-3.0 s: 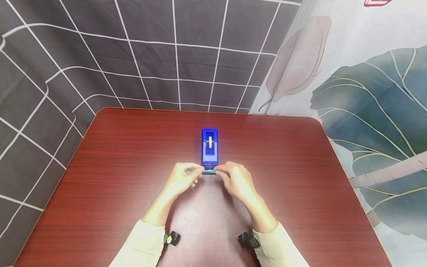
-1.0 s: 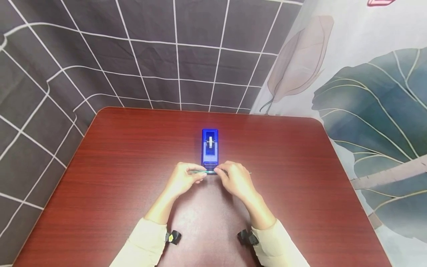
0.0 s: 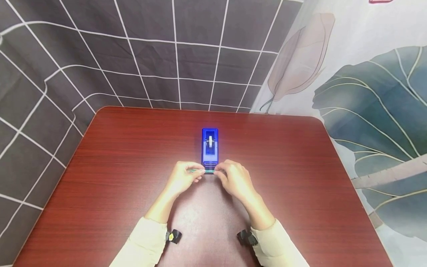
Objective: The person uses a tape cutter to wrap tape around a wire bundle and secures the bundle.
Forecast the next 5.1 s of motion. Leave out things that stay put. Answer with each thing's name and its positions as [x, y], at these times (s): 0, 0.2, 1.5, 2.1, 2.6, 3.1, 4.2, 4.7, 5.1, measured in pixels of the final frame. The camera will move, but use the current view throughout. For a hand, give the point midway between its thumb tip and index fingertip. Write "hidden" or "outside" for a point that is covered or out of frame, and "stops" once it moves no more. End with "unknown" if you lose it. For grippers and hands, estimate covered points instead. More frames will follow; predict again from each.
left hand: [207, 171] [207, 171] [206, 168] [206, 171] [207, 171] [205, 162] [212, 160] stops

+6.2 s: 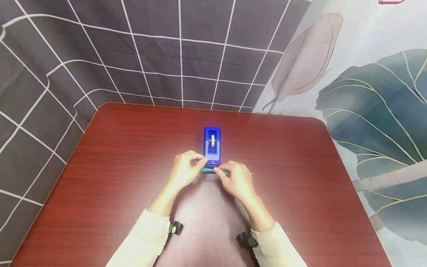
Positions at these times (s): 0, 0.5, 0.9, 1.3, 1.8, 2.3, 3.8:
left hand: [208, 159] [210, 169] [208, 169] [207, 169] [207, 170] [208, 171] [206, 176]
right hand: [218, 170] [218, 170] [219, 172] [217, 172] [215, 172] [215, 174] [212, 177]

